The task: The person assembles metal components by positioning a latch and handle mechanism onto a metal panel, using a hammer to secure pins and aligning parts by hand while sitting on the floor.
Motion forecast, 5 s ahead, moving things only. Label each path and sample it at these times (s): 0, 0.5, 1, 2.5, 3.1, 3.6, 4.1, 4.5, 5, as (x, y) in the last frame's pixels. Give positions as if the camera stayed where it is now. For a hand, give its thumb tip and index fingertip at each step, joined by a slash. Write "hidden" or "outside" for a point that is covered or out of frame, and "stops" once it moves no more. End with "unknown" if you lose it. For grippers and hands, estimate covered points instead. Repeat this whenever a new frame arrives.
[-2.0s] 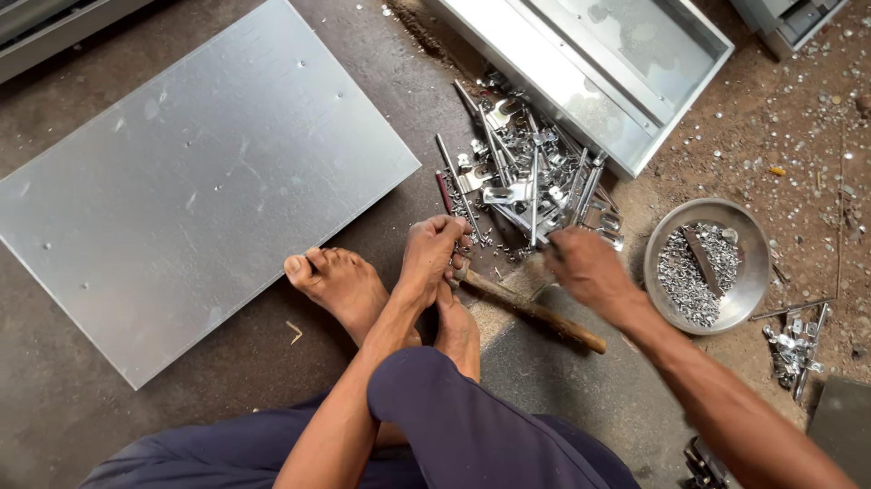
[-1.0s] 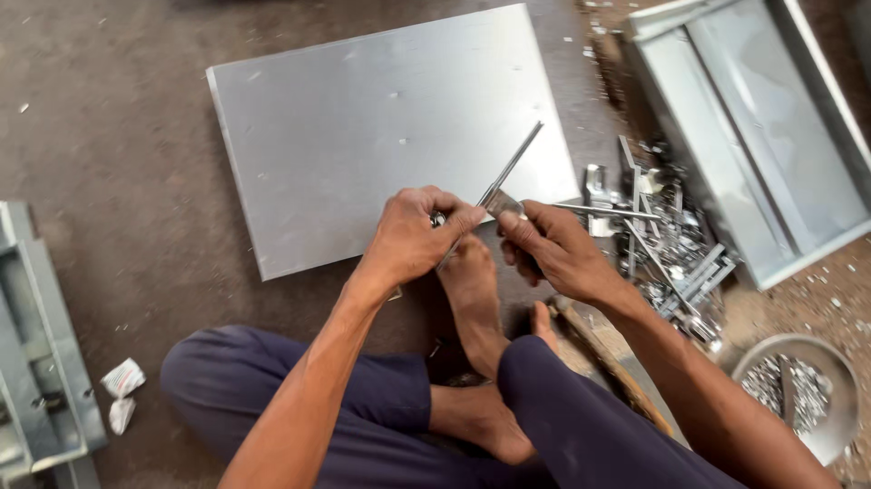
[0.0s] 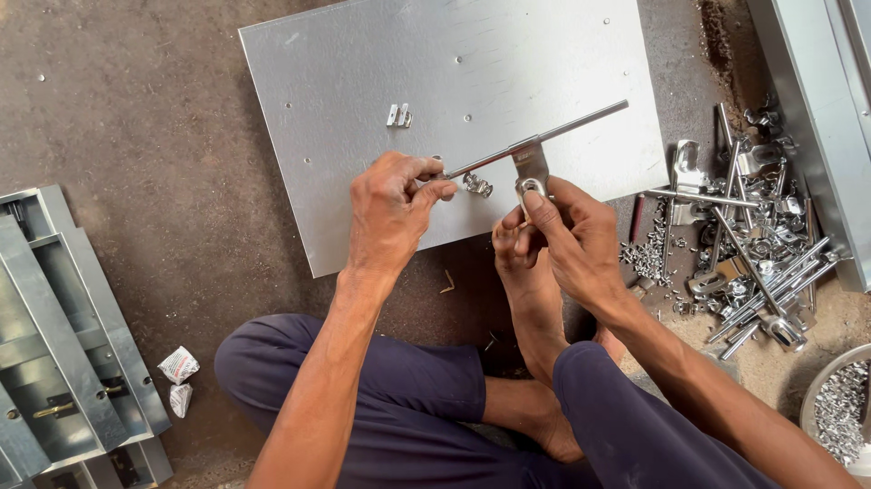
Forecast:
latch bolt rod with hasp handle: (528, 147) (536, 172) (489, 280) (465, 198) stops
small steel saddle bracket: (430, 173) (457, 241) (482, 304) (472, 217) stops
small steel saddle bracket: (476, 185) (478, 195) (484, 188) (458, 176) (468, 170) (454, 139) (450, 138) stops
small steel latch staple: (399, 117) (399, 117) (399, 117) (503, 200) stops
maroon marking pen: (636, 217) (636, 217) (636, 217) (636, 217) (636, 217) (636, 217) (636, 217) (637, 216) (497, 213)
left hand: (451, 187)/(442, 174) (486, 201)/(481, 185) (468, 175)/(471, 184) (456, 230)/(453, 216) (458, 152)/(437, 136) (457, 138)/(428, 120) (438, 194)/(410, 153) (467, 213)/(430, 118) (468, 213)/(443, 127)
right hand: (535, 197)/(519, 201) (563, 212)/(541, 210) (529, 275)/(521, 295) (512, 215)/(486, 188) (512, 212)/(491, 185) (510, 213)/(489, 186) (655, 215)/(659, 214) (622, 232)/(630, 214) (493, 219)/(493, 204)

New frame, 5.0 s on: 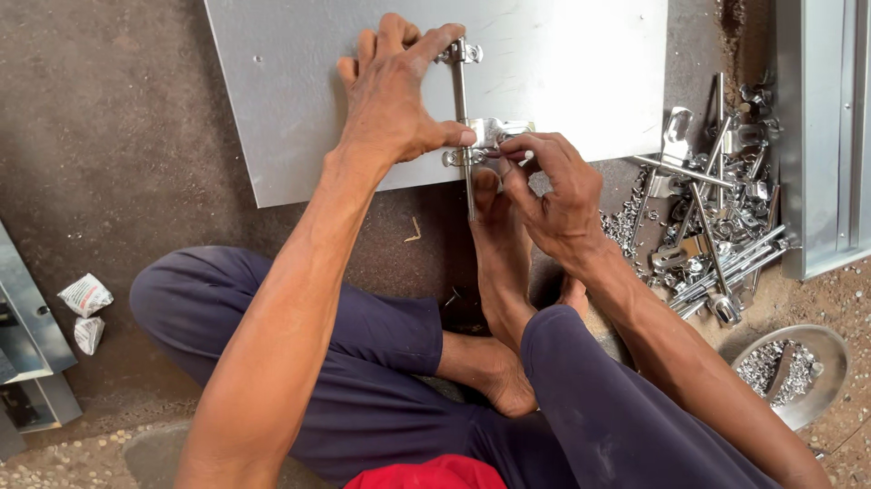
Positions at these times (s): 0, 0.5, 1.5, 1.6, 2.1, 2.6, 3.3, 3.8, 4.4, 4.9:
latch bolt rod with hasp handle: (470, 133) (467, 137) (465, 132) (467, 133) (465, 135) (466, 136) (450, 127) (462, 121) (462, 121) (476, 108)
small steel latch staple: (508, 136) (508, 136) (508, 136) (508, 136) (508, 136) (508, 136) (508, 136) (513, 125) (513, 127) (599, 195)
maroon marking pen: (514, 153) (501, 160) (480, 46) (482, 44) (446, 52) (540, 125) (575, 119) (556, 132) (556, 113) (570, 214)
left hand: (469, 151)/(459, 37) (471, 149)/(460, 37) (469, 154)/(461, 39) (470, 154)/(461, 40) (463, 147)/(443, 26) (471, 144)/(441, 38) (440, 128)/(430, 115) (509, 149)/(510, 123) (504, 146)/(508, 120) (465, 120)/(462, 47)
right hand: (504, 161)/(507, 143) (498, 167)/(497, 148) (487, 49)/(490, 36) (486, 52)/(488, 39) (451, 60)/(449, 41) (556, 119)/(543, 119) (562, 127)/(558, 117) (532, 149)/(535, 133) (532, 127)/(535, 113) (557, 222)/(562, 199)

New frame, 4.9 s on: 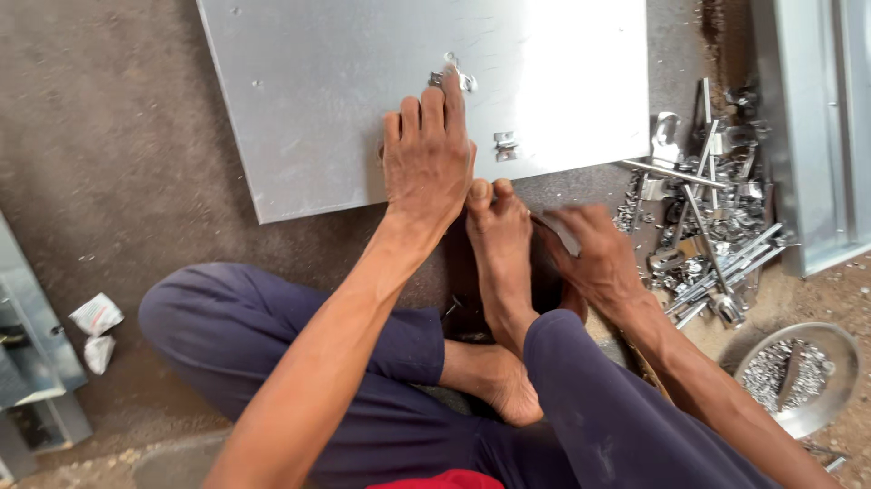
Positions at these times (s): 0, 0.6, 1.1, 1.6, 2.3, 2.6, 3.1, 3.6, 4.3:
galvanized metal door panel: (429, 64) (429, 64) (445, 75) stops
latch bolt rod with hasp handle: (457, 129) (362, 236) stops
small steel saddle bracket: (453, 82) (387, 268) stops
maroon marking pen: (547, 225) (572, 241) (572, 241) hidden hidden hidden hidden hidden hidden
wooden-handled hammer: (615, 322) (615, 322) (615, 322) (615, 322) (620, 272) (603, 244) (680, 255) (587, 230) (688, 233)
round-headed steel punch: hidden hidden hidden hidden (456, 160) (447, 156) (450, 158) (445, 160) (490, 152)
left hand: (449, 140)/(440, 74) (382, 209)/(391, 211) (376, 195)/(398, 198) (415, 269)/(400, 259) (460, 166)/(459, 141) (452, 168)/(455, 152) (459, 168)/(461, 156) (456, 165)/(459, 146) (494, 164)/(498, 145)
right hand: (545, 230)/(548, 208) (598, 179)/(608, 169) (624, 133)/(621, 156) (610, 201)/(606, 199) (641, 356)/(640, 310) (642, 322)/(625, 296) (669, 329)/(658, 286) (630, 305)/(626, 264) (675, 320)/(659, 300)

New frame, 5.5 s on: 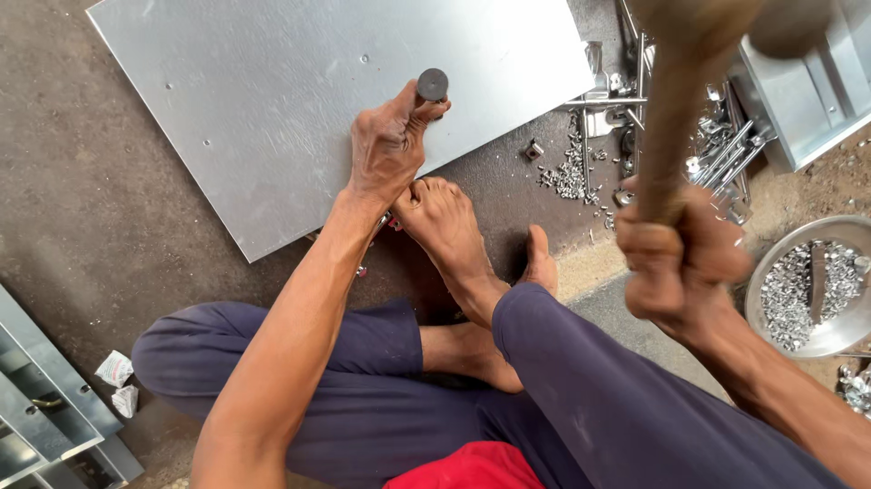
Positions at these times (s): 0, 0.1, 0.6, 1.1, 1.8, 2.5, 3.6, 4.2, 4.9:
galvanized metal door panel: (340, 71) (340, 71) (340, 71) (340, 71) (337, 74) (328, 97) stops
wooden-handled hammer: (674, 109) (522, 135) (566, 145) (527, 153) (601, 3) (430, 116) (599, 24) (531, 174) (538, 215)
round-headed steel punch: (431, 91) (435, 89) (433, 106) (445, 111) (147, 173) (292, 66) (361, 58) (355, 86) (432, 299)
left hand: (442, 104)/(436, 92) (442, 100)/(436, 90) (442, 106)/(441, 95) (451, 125)/(445, 111) (162, 173)/(162, 168) (315, 68)/(315, 61) (377, 74)/(377, 68) (367, 89)/(368, 85) (380, 268)/(352, 238)
right hand: (641, 223)/(627, 208) (594, 206)/(584, 189) (598, 233)/(592, 201) (597, 234)/(585, 205) (546, 81)/(585, 67) (464, 190)/(469, 146) (579, 163)/(557, 145) (574, 226)/(568, 209) (533, 192)/(517, 156)

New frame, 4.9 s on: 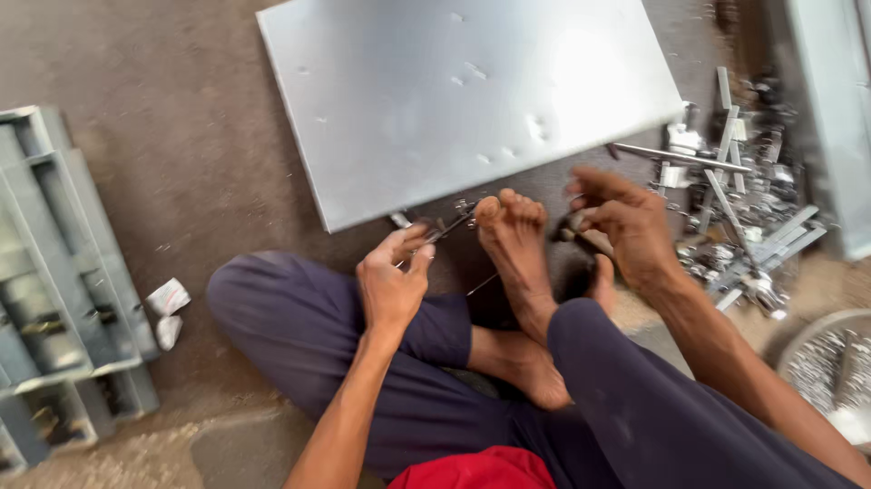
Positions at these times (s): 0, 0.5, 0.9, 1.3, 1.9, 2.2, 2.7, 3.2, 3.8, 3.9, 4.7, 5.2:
galvanized metal door panel: (470, 75) (470, 75) (470, 75) (470, 75) (470, 75) (470, 75) (470, 75) (470, 75) outside outside (377, 8) (397, 50)
latch bolt rod with hasp handle: (442, 228) (442, 228) (429, 246) (418, 266) stops
small steel saddle bracket: (402, 255) (402, 255) (407, 258) (310, 271) (467, 204) (474, 218) (488, 216) (474, 166) hidden hidden hidden hidden
left hand: (430, 259)/(408, 227) (423, 269)/(388, 227) (414, 263)/(407, 241) (315, 273)/(307, 249) (470, 234)/(467, 209) (471, 238)/(467, 213) (470, 228)/(476, 208) (464, 166)/(464, 160) (405, 177)/(408, 143) (526, 158)/(556, 157) (392, 73)/(398, 79) (425, 157)/(422, 165)
right hand: (588, 214)/(575, 180) (608, 217)/(617, 203) (608, 209)/(612, 209) (602, 225)/(604, 213) (483, 230)/(484, 215) (500, 218)/(496, 205) (502, 204)/(503, 194) (494, 159)/(494, 146) (511, 95)/(541, 75) outside (447, 184)/(481, 97) (538, 122)/(545, 118)

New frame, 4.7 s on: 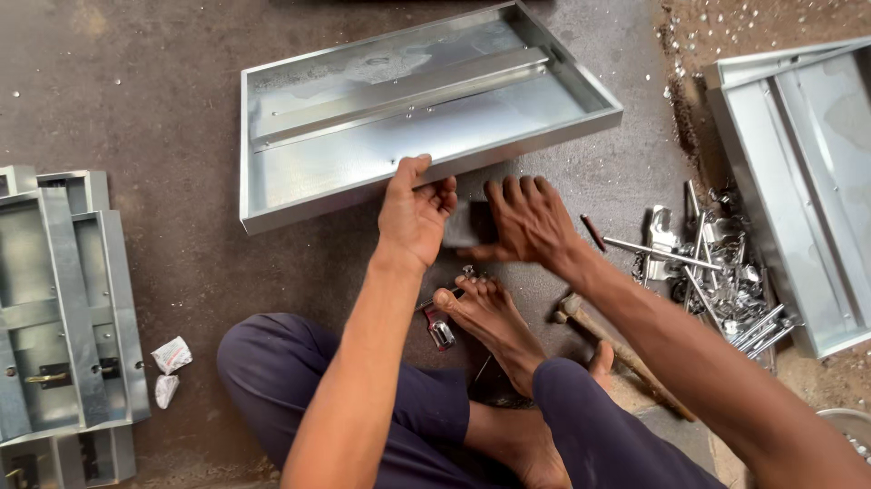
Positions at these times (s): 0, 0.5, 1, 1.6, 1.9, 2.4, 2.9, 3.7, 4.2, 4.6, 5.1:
galvanized metal door panel: (415, 111) (426, 142) (409, 154) (424, 152) (423, 153) (423, 157) (457, 134) (466, 140) (467, 140) (462, 121) (462, 121)
small steel latch staple: (588, 273) (588, 273) (588, 273) (588, 273) (588, 273) (588, 273) (588, 273) (588, 273) (588, 273) (594, 258) (555, 261)
wooden-handled hammer: (623, 356) (623, 356) (592, 341) (524, 263) (559, 238) (531, 265) (597, 139) (625, 223) (547, 252) (591, 312) (589, 314)
left hand: (424, 160)/(427, 165) (445, 228)/(442, 235) (445, 251)/(436, 237) (450, 242)/(422, 219) (453, 244)/(428, 219) (454, 241)/(428, 221) (490, 220)/(485, 222) (473, 230)/(446, 207) (471, 231)/(448, 214) (572, 263)/(571, 257) (550, 266)/(552, 251)
right hand: (462, 253)/(495, 182) (544, 205)/(550, 202) (598, 348)/(613, 325) (560, 317)/(556, 324) (579, 307)/(575, 317) (574, 310)/(584, 336) (547, 205)/(574, 188) (596, 294)/(594, 309) (575, 302)/(584, 320) (612, 332)/(621, 334) (622, 291)/(627, 276)

